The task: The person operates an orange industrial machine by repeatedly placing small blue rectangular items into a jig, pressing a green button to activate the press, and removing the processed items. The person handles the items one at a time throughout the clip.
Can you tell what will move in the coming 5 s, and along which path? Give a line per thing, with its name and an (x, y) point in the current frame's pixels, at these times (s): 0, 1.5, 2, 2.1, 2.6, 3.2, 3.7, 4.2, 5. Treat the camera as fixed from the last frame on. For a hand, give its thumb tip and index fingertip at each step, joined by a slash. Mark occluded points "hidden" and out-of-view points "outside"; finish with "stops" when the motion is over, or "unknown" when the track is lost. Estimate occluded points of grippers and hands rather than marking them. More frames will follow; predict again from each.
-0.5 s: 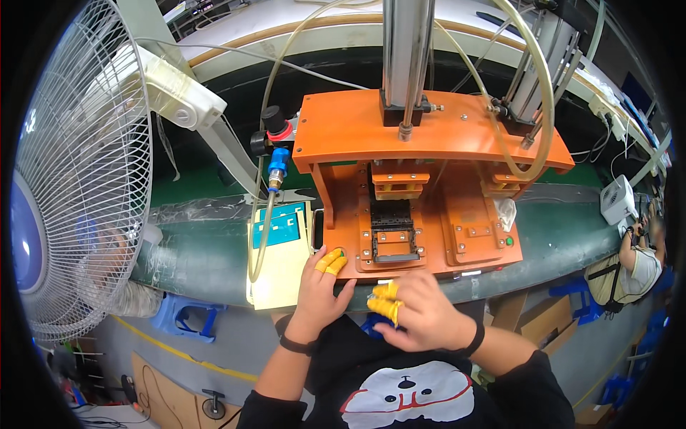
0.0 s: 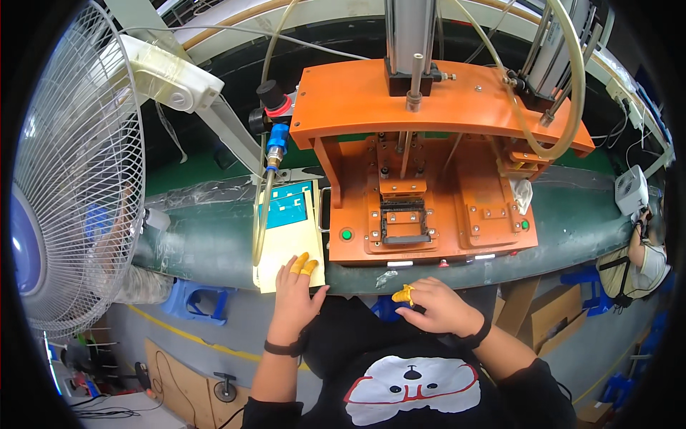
blue rectangular film: (286, 209) (375, 290) (405, 310) (412, 316) (413, 304) (375, 276) (373, 214) (365, 188) (391, 186)
pale yellow backing sheet: (290, 242) (409, 294) (525, 359) (514, 376) (501, 363) hidden hidden hidden hidden
black rectangular plastic frame: (404, 220) (404, 220) (404, 220) (404, 220) (404, 220) (414, 201) (572, 209) hidden hidden
left hand: (324, 286)/(312, 267) (348, 303)/(350, 295) (377, 309)/(379, 298) (382, 313)/(384, 306) (388, 304)/(390, 300) (349, 259)/(352, 251) (367, 177)/(364, 164) (352, 177)/(351, 164) (381, 195)/(378, 176)
right hand: (400, 314)/(407, 305) (436, 306)/(435, 301) (520, 372)/(522, 370) (509, 393)/(512, 391) (522, 272)/(527, 262) (429, 232)/(437, 225) (591, 255)/(589, 244) (520, 160)/(511, 164) (532, 229)/(528, 224)

